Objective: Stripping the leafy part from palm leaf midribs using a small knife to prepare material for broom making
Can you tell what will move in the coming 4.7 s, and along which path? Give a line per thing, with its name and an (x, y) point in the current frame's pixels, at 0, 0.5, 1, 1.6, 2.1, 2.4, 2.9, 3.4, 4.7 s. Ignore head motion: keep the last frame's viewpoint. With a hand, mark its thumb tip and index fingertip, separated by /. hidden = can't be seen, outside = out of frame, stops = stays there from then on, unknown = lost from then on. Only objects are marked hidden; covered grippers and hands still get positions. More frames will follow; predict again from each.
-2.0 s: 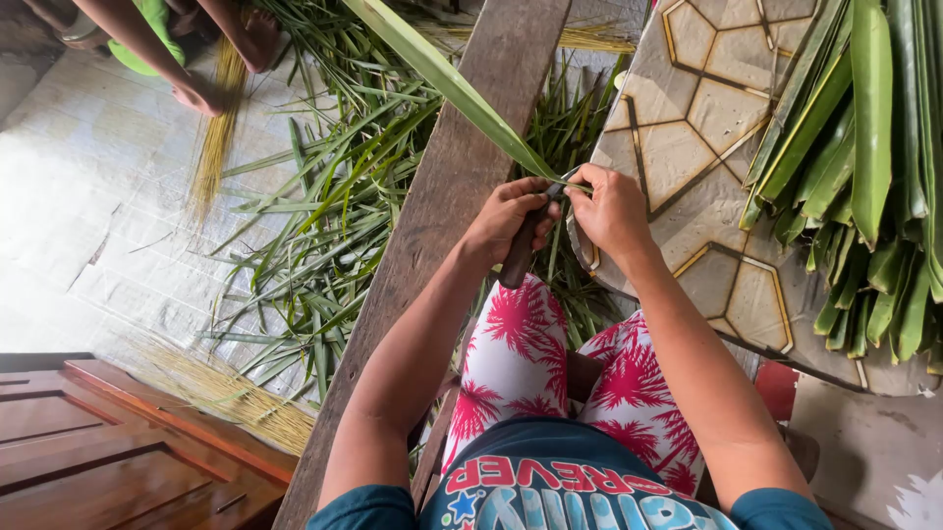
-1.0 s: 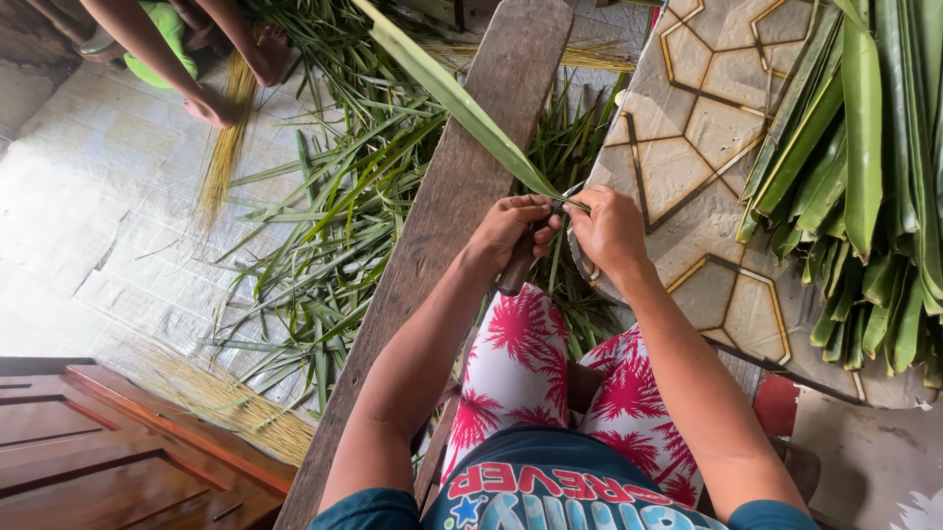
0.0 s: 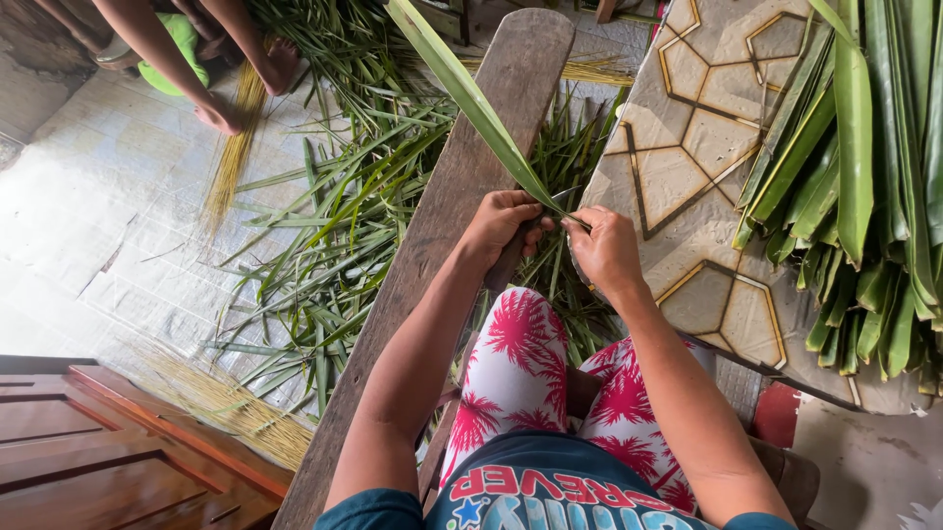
small knife with dark wooden handle: (519, 241) (517, 240) (491, 225) (485, 223) (480, 218) (486, 215) (495, 153) (470, 88) (527, 211)
palm leaf with thin midrib: (471, 103) (477, 104) (476, 125) (509, 171) (531, 210) (551, 229) (586, 247) (604, 253) (541, 175)
left hand: (543, 207)/(547, 204) (541, 208)/(548, 203) (507, 184)/(514, 178) (505, 184)/(513, 177) (499, 177)/(508, 175) (506, 177)/(515, 177) (509, 121)/(514, 110) (478, 53)/(484, 38) (560, 176)/(548, 170)
right hand: (566, 221)/(564, 223) (567, 229)/(568, 235) (569, 256)/(570, 262) (590, 307)/(590, 307) (630, 376)/(625, 368) (655, 405)/(647, 394) (685, 436)/(679, 424) (694, 459)/(697, 483) (577, 307)/(578, 289)

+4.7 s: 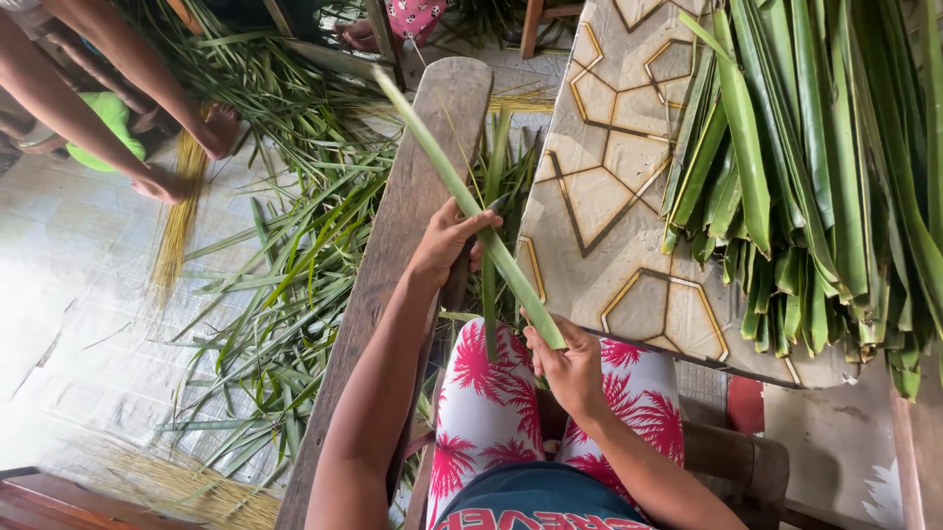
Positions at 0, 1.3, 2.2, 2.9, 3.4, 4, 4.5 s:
small knife with dark wooden handle: (469, 247) (458, 247) (503, 288) (503, 287) (458, 245) (490, 250) (500, 247)
palm leaf with thin midrib: (474, 213) (473, 197) (524, 235) (531, 256) (538, 251) (529, 232) (538, 224)
left hand: (492, 212)/(483, 207) (467, 196)/(477, 204) (541, 267)/(533, 272) (540, 269)/(532, 270) (455, 210)/(464, 199) (502, 220)/(506, 209) (515, 221)/(519, 207)
right hand: (527, 333)/(524, 316) (526, 325)/(526, 294) (553, 302)/(540, 295) (546, 307)/(537, 295) (536, 252)/(526, 248) (515, 217)/(509, 221) (525, 213)/(520, 217)

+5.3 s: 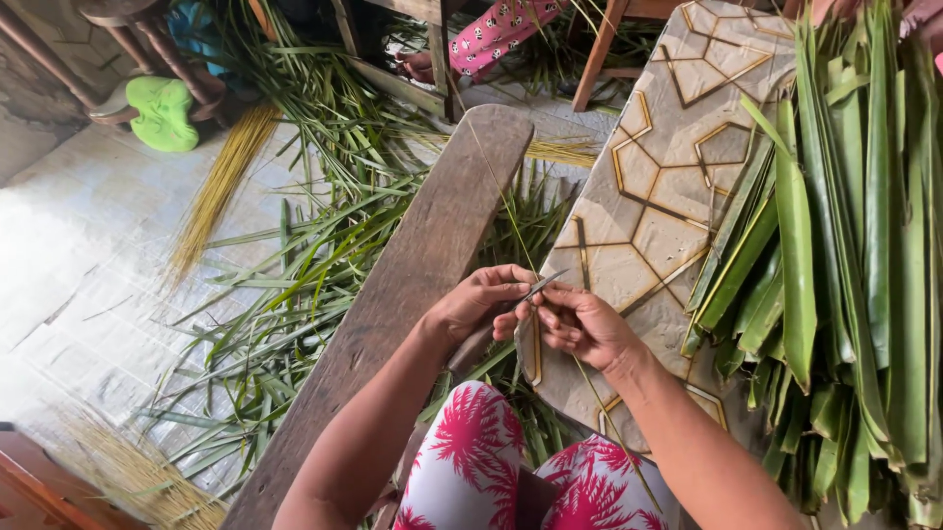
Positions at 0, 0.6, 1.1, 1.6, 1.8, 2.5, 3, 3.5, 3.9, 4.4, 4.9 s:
small knife with dark wooden handle: (501, 312) (500, 305) (505, 307) (498, 304) (495, 302) (428, 265) (346, 252) (289, 263) (428, 272) (502, 295) (502, 292)
palm leaf with thin midrib: (545, 302) (552, 298) (543, 294) (538, 290) (537, 288) (511, 293) (490, 307) (504, 327) (551, 275) stops
left hand: (528, 289)/(536, 280) (524, 278)/(528, 274) (529, 281)/(533, 276) (524, 278)/(530, 274) (522, 275)/(528, 271) (445, 226)/(450, 218) (344, 209)/(347, 198) (270, 227)/(266, 226) (447, 223)/(454, 209) (526, 272)/(539, 260) (526, 271)/(536, 261)
right hand: (544, 289)/(535, 297) (543, 283)/(532, 288) (536, 291)/(531, 294) (539, 291)/(530, 289) (539, 292)/(530, 292) (525, 316)/(516, 307) (511, 335)/(502, 326) (507, 340)/(498, 334) (547, 275)/(542, 273) stops

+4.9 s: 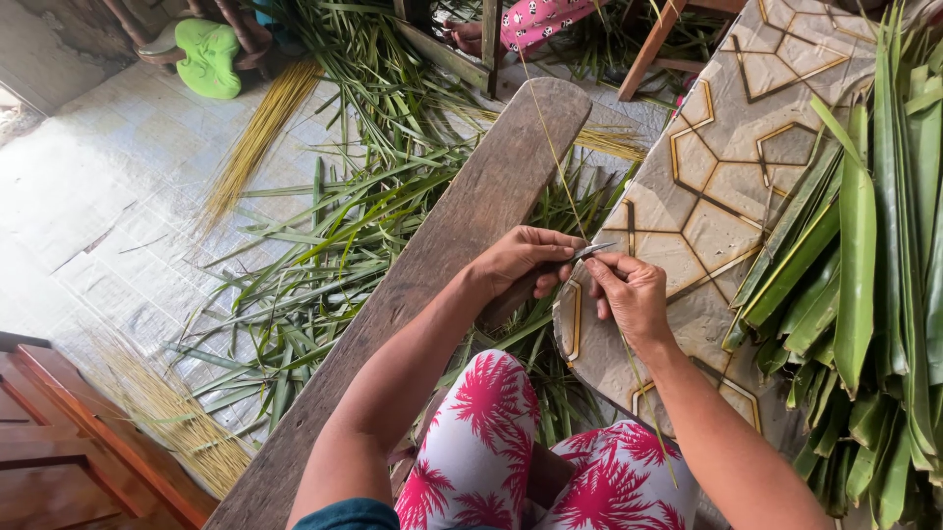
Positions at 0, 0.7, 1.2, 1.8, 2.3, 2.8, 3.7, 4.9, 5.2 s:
small knife with dark wooden handle: (544, 271) (536, 268) (542, 273) (540, 273) (526, 254) (542, 274) (513, 242) (451, 212) (427, 208)
palm leaf with thin midrib: (594, 262) (591, 260) (591, 260) (589, 259) (581, 257) (590, 258) (575, 260) (555, 268) (549, 270)
left hand: (572, 252)/(583, 244) (568, 248)/(579, 238) (571, 253)/(581, 246) (570, 253)/(579, 247) (556, 229)/(564, 225) (575, 255)/(582, 251) (542, 213)/(548, 208) (473, 173)/(480, 166) (443, 167)/(449, 158)
right hand: (588, 261)/(586, 256) (587, 261)/(582, 261) (587, 260)/(583, 262) (584, 261)/(580, 263) (582, 263)/(577, 265) (587, 259)/(582, 263) (573, 267)/(570, 264) (562, 283)/(559, 277) (559, 287)/(557, 281)

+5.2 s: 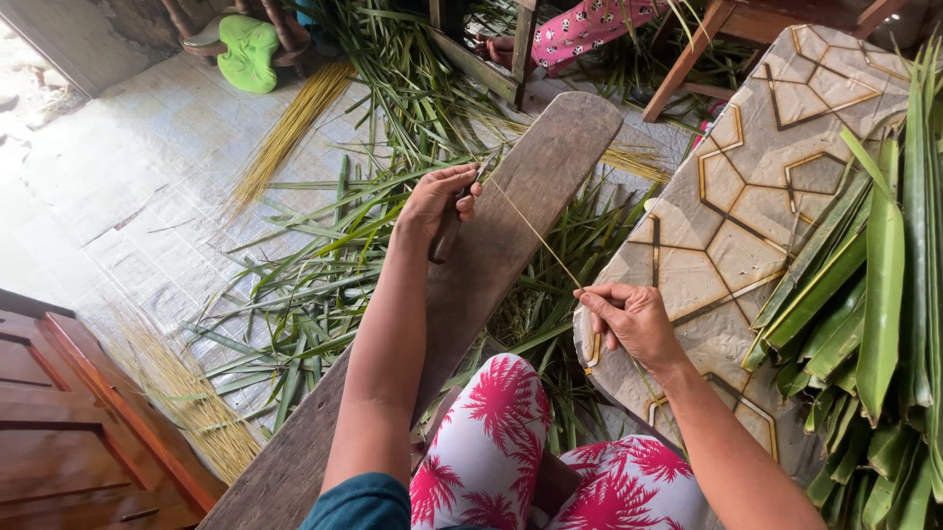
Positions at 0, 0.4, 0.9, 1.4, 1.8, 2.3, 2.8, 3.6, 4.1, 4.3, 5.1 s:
small knife with dark wooden handle: (455, 211) (430, 204) (392, 207) (447, 222) (548, 273) (525, 249) (452, 213) (410, 202) (530, 251) (561, 273) (497, 213)
palm leaf with thin midrib: (572, 280) (564, 282) (553, 283) (584, 277) (613, 269) (599, 268) (578, 281) (596, 276) (616, 269) (601, 268) (596, 270)
left hand: (475, 172)/(481, 164) (441, 164)/(446, 156) (386, 163)/(388, 158) (466, 175)/(474, 157) (588, 254)/(603, 246) (556, 215)/(568, 208) (467, 164)/(475, 151) (399, 156)/(401, 147) (561, 199)/(573, 203) (598, 232)/(613, 237) (505, 169)/(514, 170)
right hand: (582, 297)/(579, 290) (579, 302)/(575, 295) (574, 311)/(570, 303) (587, 289)/(581, 285) (611, 269)/(602, 269) (601, 275)/(594, 277) (585, 293)/(580, 293) (597, 283)/(589, 282) (614, 269)/(607, 267) (604, 273)/(601, 277) (598, 276)/(594, 279)

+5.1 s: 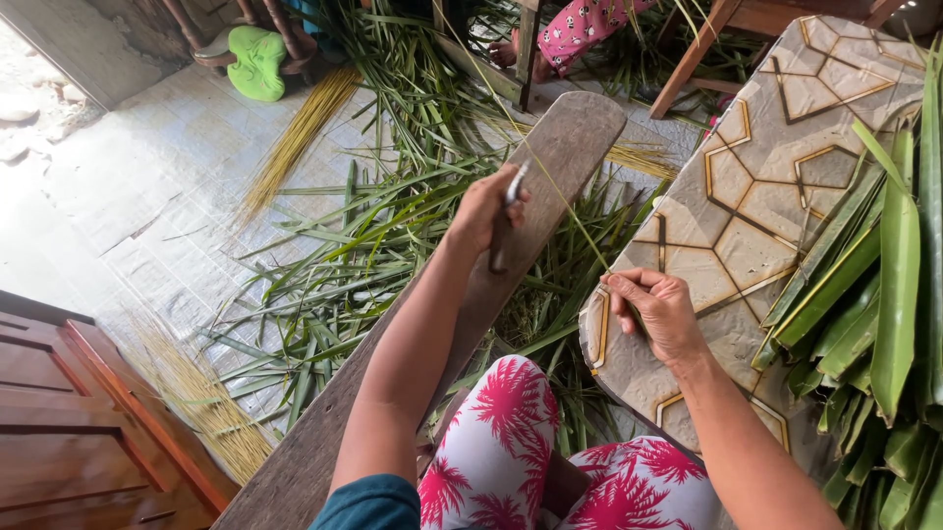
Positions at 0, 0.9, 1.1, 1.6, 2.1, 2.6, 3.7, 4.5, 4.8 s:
small knife with dark wooden handle: (505, 213) (557, 241) (577, 264) (583, 262) (600, 278) (586, 269) (566, 259) (514, 234) (490, 218)
palm leaf with thin midrib: (607, 269) (621, 220) (616, 213) (607, 218) (613, 219) (610, 224) (595, 219) (583, 256) (585, 265)
left hand: (513, 170)/(522, 170) (580, 221)/(594, 209) (598, 247)/(620, 236) (604, 243)/(617, 237) (622, 259)/(625, 258) (609, 251)/(613, 249) (592, 240)/(599, 237) (538, 199)/(543, 192) (511, 187)/(516, 177)
right hand: (609, 276)/(606, 278) (631, 264)/(627, 266) (629, 266)/(625, 267) (622, 268)/(618, 265) (628, 264)/(623, 270) (622, 267)/(620, 265) (611, 270)/(608, 267) (598, 277)/(593, 274) (599, 285)/(596, 281)

